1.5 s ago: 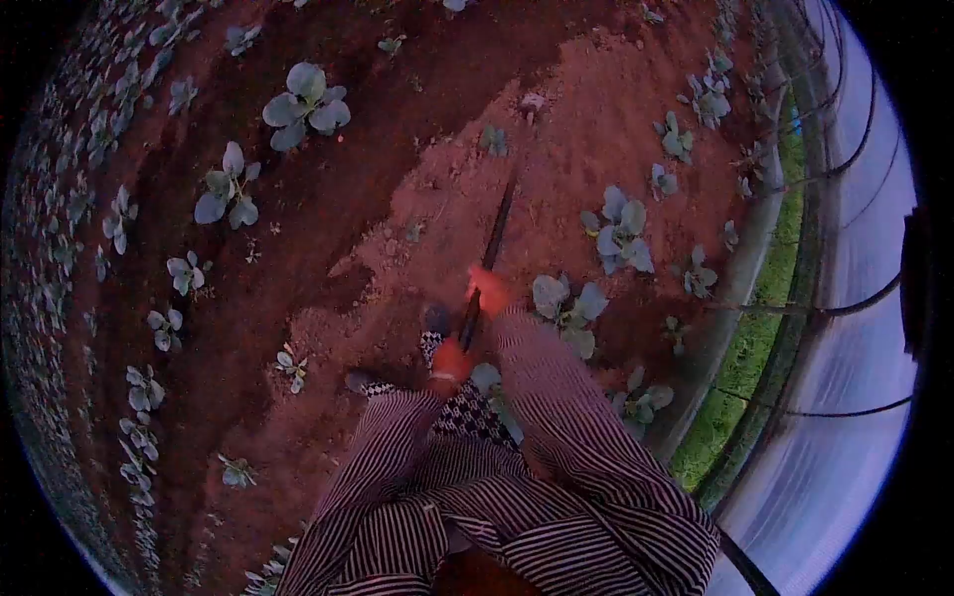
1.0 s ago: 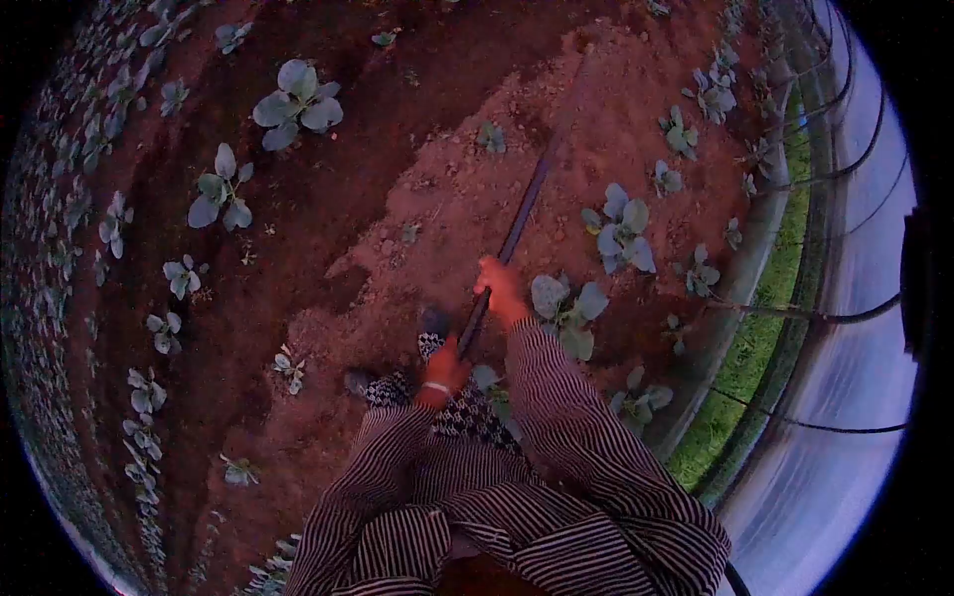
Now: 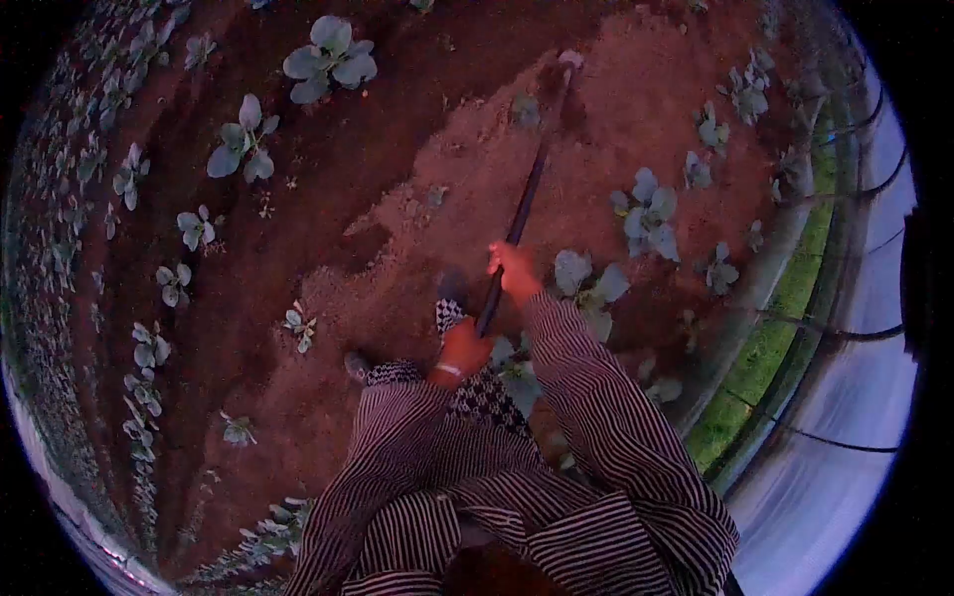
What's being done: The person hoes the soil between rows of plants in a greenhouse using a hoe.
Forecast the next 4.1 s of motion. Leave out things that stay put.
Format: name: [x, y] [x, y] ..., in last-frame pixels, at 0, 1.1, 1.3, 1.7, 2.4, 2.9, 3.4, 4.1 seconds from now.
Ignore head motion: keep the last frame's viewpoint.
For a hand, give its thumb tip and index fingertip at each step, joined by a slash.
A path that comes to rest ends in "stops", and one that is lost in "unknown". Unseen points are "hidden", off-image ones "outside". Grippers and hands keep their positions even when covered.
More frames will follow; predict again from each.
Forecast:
long-handled hoe: [528, 198] [401, 333] [394, 308] [377, 369] [345, 389] [321, 425] [314, 433] [307, 449]
left hand: [489, 340]/[474, 325] [363, 456]/[357, 439] [369, 435]/[363, 423] [342, 480]/[339, 467] [325, 486]/[322, 477] [307, 507]/[302, 496] [303, 513]/[298, 502] [302, 517]/[300, 511]
right hand: [496, 244]/[498, 254] [379, 355]/[383, 360] [389, 319]/[392, 322] [363, 378]/[373, 384] [340, 402]/[339, 401] [306, 439]/[316, 447] [309, 433]/[314, 439] [299, 453]/[300, 452]

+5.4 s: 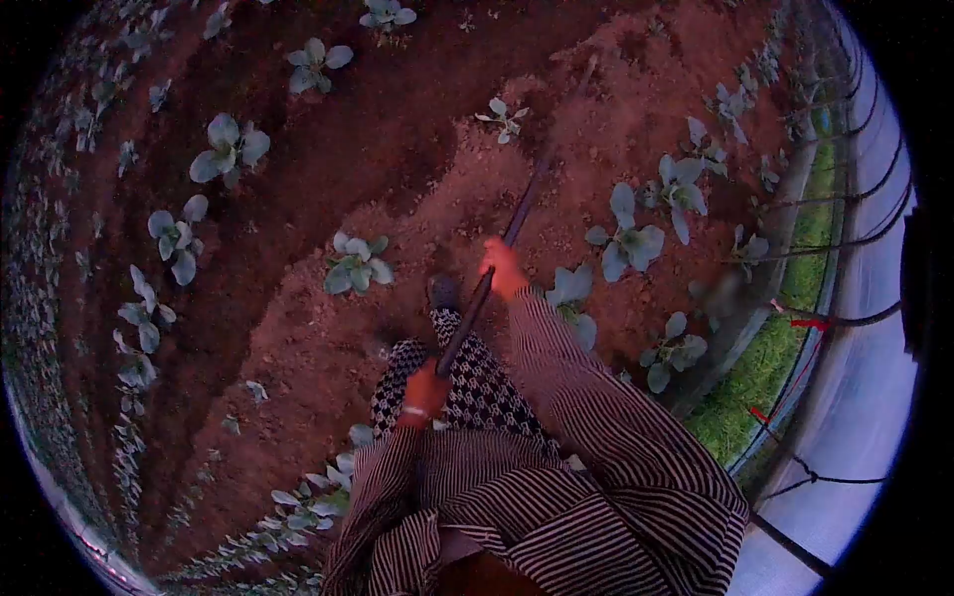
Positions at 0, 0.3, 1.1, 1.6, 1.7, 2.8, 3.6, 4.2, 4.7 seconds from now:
long-handled hoe: [520, 213] [502, 232] [433, 295] [443, 276] [449, 261] [443, 309] [410, 336] stops
left hand: [447, 381]/[438, 368] [456, 386]/[448, 370] [391, 444]/[382, 431] [387, 459]/[380, 442] [387, 447]/[381, 430] [396, 460]/[386, 446] [357, 491]/[349, 478] [357, 505]/[347, 491] [378, 494]/[369, 482]
right hand: [490, 247]/[487, 246] [486, 256]/[483, 258] [415, 310]/[415, 314] [413, 329]/[412, 331] [414, 321]/[414, 323] [423, 330]/[418, 331] [376, 379]/[376, 384] [374, 391]/[375, 392] [398, 363]/[396, 361]

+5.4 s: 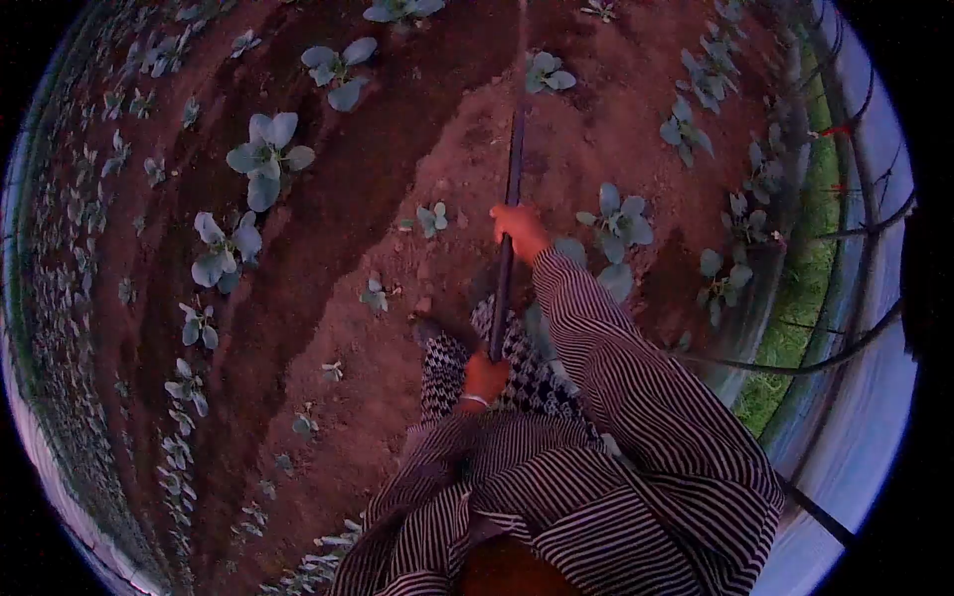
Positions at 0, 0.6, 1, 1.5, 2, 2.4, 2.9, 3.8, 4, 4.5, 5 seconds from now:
long-handled hoe: [514, 171] [493, 212] [493, 273] [473, 303] [398, 406] [409, 352] [396, 390] [339, 475] [340, 460] [346, 472] [318, 474]
left hand: [506, 365]/[495, 359] [478, 410]/[472, 404] [479, 449]/[467, 439] [443, 469]/[433, 459] [375, 516]/[372, 510] [392, 485]/[384, 472] [372, 519]/[365, 512] [336, 556]/[336, 552] [340, 547]/[337, 540] [346, 557]/[343, 554] [328, 554]/[330, 549]
right hand: [498, 220]/[499, 226] [472, 275]/[475, 280] [471, 321]/[474, 327] [442, 351]/[453, 357] [390, 417]/[396, 423] [394, 379]/[397, 382] [378, 420]/[388, 428] [341, 487]/[341, 484] [339, 480]/[338, 478] [339, 493]/[339, 493] [305, 512]/[310, 514]

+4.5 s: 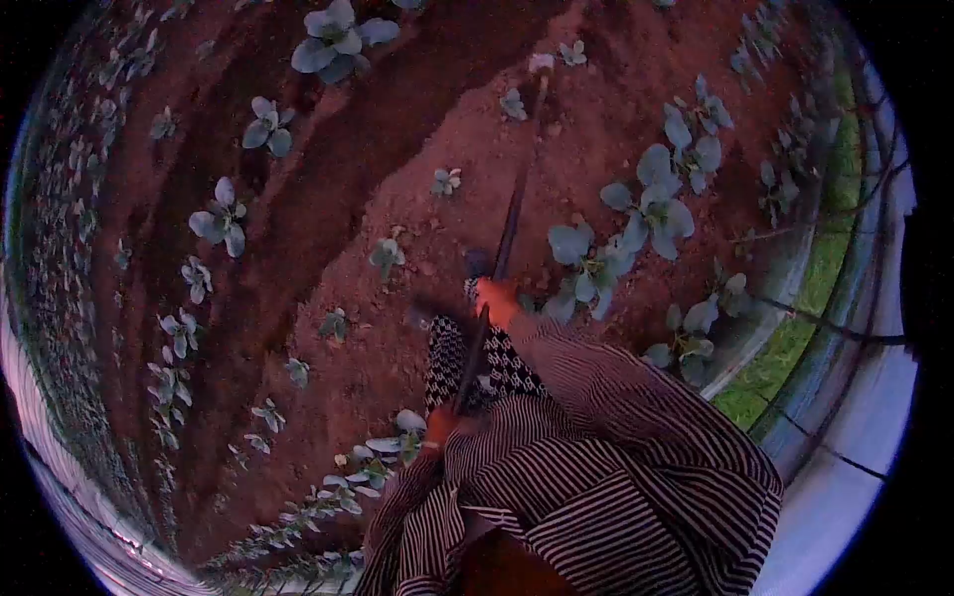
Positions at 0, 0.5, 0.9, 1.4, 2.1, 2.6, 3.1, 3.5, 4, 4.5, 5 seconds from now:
long-handled hoe: [508, 235] [489, 213] [419, 330] [399, 313] [392, 340] [345, 369] [308, 419] [324, 400] [299, 418] [299, 445] [280, 458]
left hand: [468, 410]/[461, 407] [429, 417]/[431, 409] [386, 452]/[389, 446] [367, 454]/[366, 444] [351, 477]/[346, 466] [340, 483]/[338, 476] [300, 505]/[298, 497] [315, 496]/[315, 488] [295, 505]/[291, 497] [299, 504]/[298, 498] [285, 516]/[281, 507]
right hand: [483, 280]/[479, 285] [454, 284]/[458, 291] [408, 351]/[406, 352] [377, 356]/[378, 356] [368, 375]/[373, 383] [328, 410]/[332, 410] [306, 432]/[307, 433] [324, 417]/[325, 415] [281, 448]/[289, 456] [297, 457]/[297, 457] [278, 466]/[282, 471]

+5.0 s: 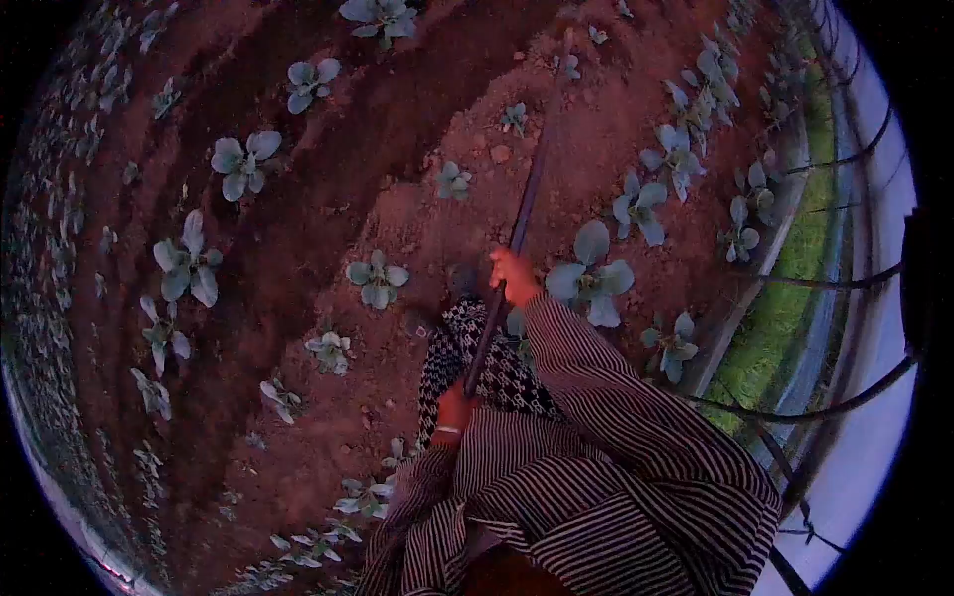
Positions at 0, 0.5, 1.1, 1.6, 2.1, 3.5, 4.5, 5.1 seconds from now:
long-handled hoe: [525, 209] [507, 264] [454, 342] [429, 339] [426, 371] [354, 409] [301, 479] [291, 473]
left hand: [478, 394]/[465, 379] [467, 443]/[457, 437] [427, 479]/[426, 472] [390, 482]/[386, 473] [396, 511]/[389, 502] [347, 513]/[343, 503] [308, 558]/[306, 550] [302, 553]/[303, 548]
right hand: [495, 252]/[501, 260] [483, 304]/[485, 309] [438, 366]/[437, 362] [407, 375]/[405, 372] [408, 400]/[410, 403] [346, 425]/[350, 428] [298, 480]/[301, 484] [288, 472]/[292, 474]

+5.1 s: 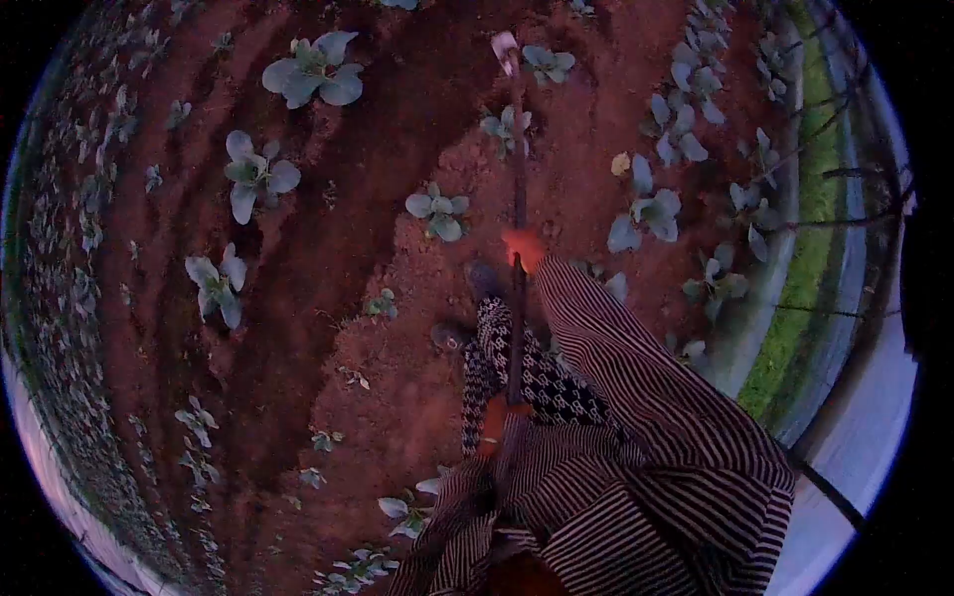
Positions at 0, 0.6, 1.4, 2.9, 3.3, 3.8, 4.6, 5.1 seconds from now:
long-handled hoe: [519, 219] [474, 248] [427, 346] [372, 464] [372, 434] [360, 483] [336, 512] [348, 523]
left hand: [522, 411]/[518, 405] [471, 472]/[457, 461] [408, 511]/[400, 498] [374, 565]/[370, 556] [376, 538]/[370, 528] [363, 569]/[356, 558] [346, 585]/[342, 577] [350, 589]/[347, 583]
right hand: [504, 235]/[506, 242] [453, 292]/[458, 298] [413, 368]/[418, 376] [367, 469]/[373, 470] [370, 433]/[374, 431] [344, 499]/[353, 502] [338, 518]/[339, 515] [345, 524]/[348, 526]

